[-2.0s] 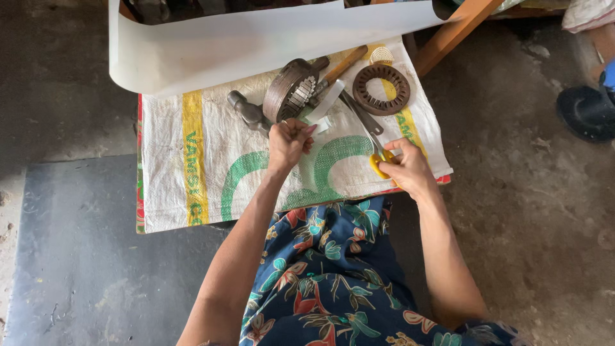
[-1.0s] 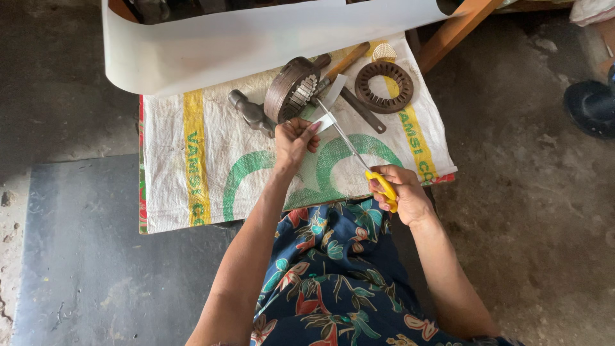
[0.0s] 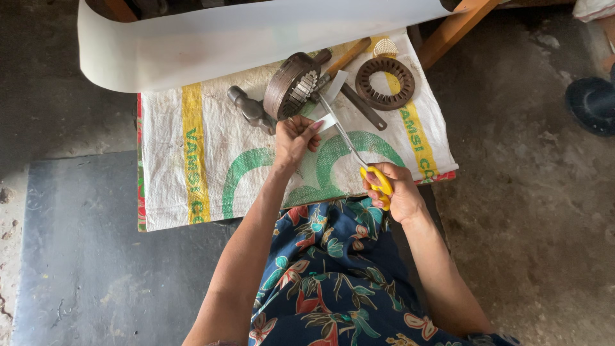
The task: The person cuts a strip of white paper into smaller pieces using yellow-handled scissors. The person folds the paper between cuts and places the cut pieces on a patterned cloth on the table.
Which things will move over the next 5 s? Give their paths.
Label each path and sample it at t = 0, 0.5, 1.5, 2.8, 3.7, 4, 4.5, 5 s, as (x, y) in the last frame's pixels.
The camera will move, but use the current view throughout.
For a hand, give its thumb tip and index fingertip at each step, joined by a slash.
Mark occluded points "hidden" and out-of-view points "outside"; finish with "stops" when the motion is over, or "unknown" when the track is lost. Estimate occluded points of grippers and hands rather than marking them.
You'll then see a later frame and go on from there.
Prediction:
yellow-handled scissors: (357, 157) (357, 158) (357, 160) (368, 122) stops
long white paper strip: (333, 88) (333, 88) (333, 88) (333, 88) (325, 102) (326, 110) (326, 116) (332, 117)
small white paper piece: (323, 123) (323, 124) (324, 126) hidden (305, 132) (305, 133) (303, 137) (302, 132)
left hand: (319, 123)/(317, 129) (319, 124)/(318, 130) (320, 124)/(318, 130) (290, 135)/(288, 138) (300, 131)/(300, 133) (302, 129)/(301, 133) (305, 133)/(299, 132) (305, 132)/(299, 125)
right hand: (371, 175)/(366, 173) (371, 174)/(365, 177) (365, 187)/(363, 174) (362, 157)/(369, 135) (317, 127)/(321, 126) (310, 142)/(312, 138) (312, 141)/(315, 142) (309, 135)/(319, 144)

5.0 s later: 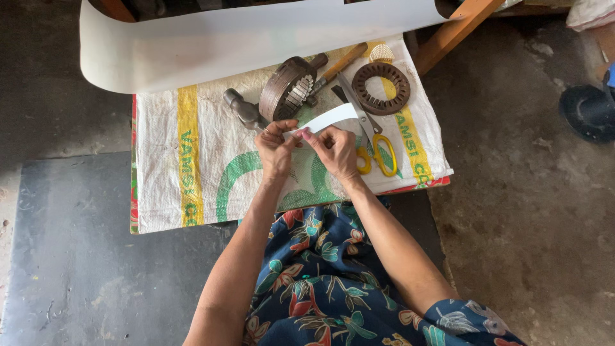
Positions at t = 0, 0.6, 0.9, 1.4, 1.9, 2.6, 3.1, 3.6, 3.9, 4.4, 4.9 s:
long white paper strip: (329, 118) (341, 116) (341, 113) (338, 114) (335, 117) stops
left hand: (301, 132)/(295, 124) (296, 119)/(302, 131) (299, 124)/(303, 125) (304, 131)/(304, 127) (304, 129)/(305, 130) (304, 130)/(305, 132) (306, 132)/(307, 131) (304, 131)/(306, 132) (305, 131)/(306, 132) (304, 131)/(305, 131) (281, 113)/(304, 125)
right hand: (306, 135)/(316, 144) (313, 130)/(311, 126) (317, 125)/(312, 126) (317, 125)/(312, 128) (314, 127)/(305, 131) (313, 126)/(304, 131) (312, 126)/(306, 132) (313, 126)/(304, 132) (312, 126)/(305, 132) (314, 124)/(305, 131) (316, 122)/(312, 130)

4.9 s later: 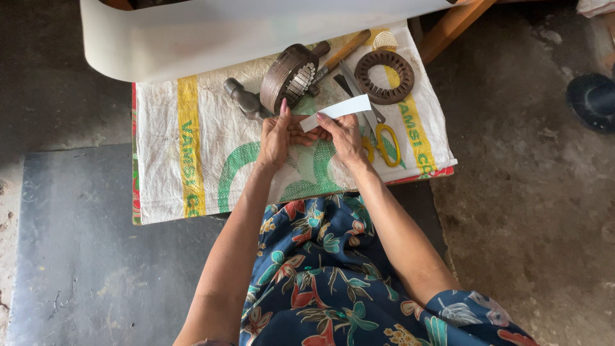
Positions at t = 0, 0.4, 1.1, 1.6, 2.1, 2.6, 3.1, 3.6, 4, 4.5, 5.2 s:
yellow-handled scissors: (371, 115) (371, 115) (371, 115) (371, 115) (367, 116) (385, 158) (372, 155) (373, 158) (359, 152) (354, 149) (352, 151)
long white paper strip: (336, 111) (336, 110) (335, 106) (336, 97) (333, 92) (333, 90) (332, 89) (332, 88) (335, 92) (339, 95) (340, 95)
left hand: (285, 106)/(308, 119) (309, 122)/(312, 123) (305, 120)/(307, 124) (304, 116)/(306, 120) (303, 113)/(306, 118) (303, 113)/(305, 118) (302, 113)/(304, 117) (301, 113)/(303, 116) (304, 114)/(306, 118) stops
right hand: (320, 115)/(316, 123) (318, 117)/(310, 123) (313, 118)/(309, 122) (357, 134)/(374, 120) (362, 147)/(380, 125) (411, 185)/(404, 165) (399, 180)/(390, 165) (403, 183)/(392, 170) (384, 173)/(375, 164) (376, 171)/(367, 165) (374, 172)/(366, 169)

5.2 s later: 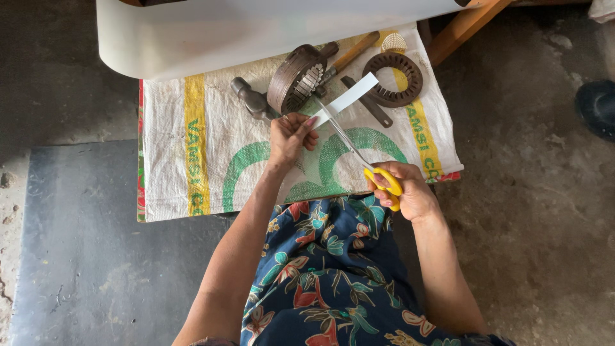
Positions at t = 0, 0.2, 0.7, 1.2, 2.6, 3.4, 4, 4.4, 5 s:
yellow-handled scissors: (357, 154) (357, 154) (358, 157) (357, 156) (366, 119) stops
long white paper strip: (346, 99) (345, 99) (345, 102) (345, 106) (354, 103) (355, 107) (335, 105) (343, 101) (342, 110)
small white paper piece: hidden hidden hidden hidden hidden (311, 132) (304, 123) (305, 122) (325, 123)
left hand: (313, 119)/(314, 123) (313, 119)/(313, 123) (313, 119)/(314, 125) (314, 120)/(314, 124) (308, 127)/(306, 122) (303, 119)/(300, 118) (309, 132)/(302, 110) (303, 123)/(301, 109) (318, 116)/(317, 119)
right hand: (379, 175)/(371, 172) (378, 175)/(371, 172) (374, 181)/(369, 172) (374, 184)/(369, 172) (329, 131)/(340, 114) (343, 118)/(336, 114) (335, 115)/(332, 108) (337, 117)/(358, 87) (342, 118)/(374, 92)

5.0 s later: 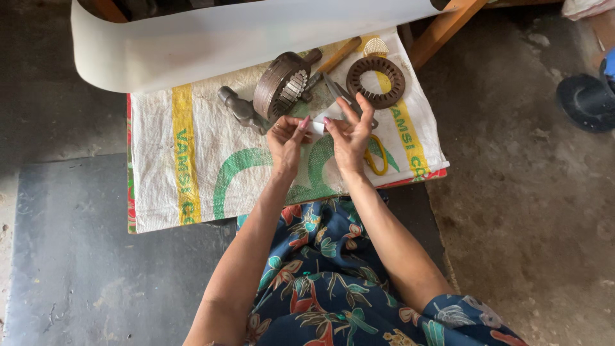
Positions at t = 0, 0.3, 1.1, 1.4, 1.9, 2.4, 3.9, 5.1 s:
long white paper strip: (329, 114) (323, 119) (332, 121) (331, 121) (326, 127) (328, 123) stops
right hand: (330, 122)/(359, 95) (325, 127)/(352, 100) (327, 120)/(321, 126) (323, 125)/(319, 126) (317, 126)/(316, 126) (316, 126)/(311, 126) (320, 126)/(318, 124) (323, 126)/(320, 126)

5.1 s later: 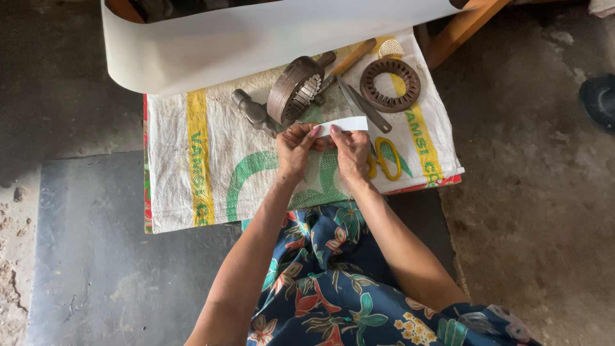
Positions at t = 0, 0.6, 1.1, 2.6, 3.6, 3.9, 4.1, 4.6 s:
yellow-handled scissors: (367, 124) (367, 124) (367, 124) (372, 136) (381, 161) (364, 151) (361, 151) (358, 151)
long white paper strip: (342, 125) (339, 122) (340, 120) (331, 107) (331, 105) (334, 107) (335, 109) (335, 112)
right hand: (333, 127)/(330, 127) (331, 129)/(331, 127) (333, 126)/(331, 126) (367, 160)/(383, 138) (401, 177)/(394, 171) (387, 167)/(382, 167) (384, 165)/(380, 165) (381, 163)/(376, 166)

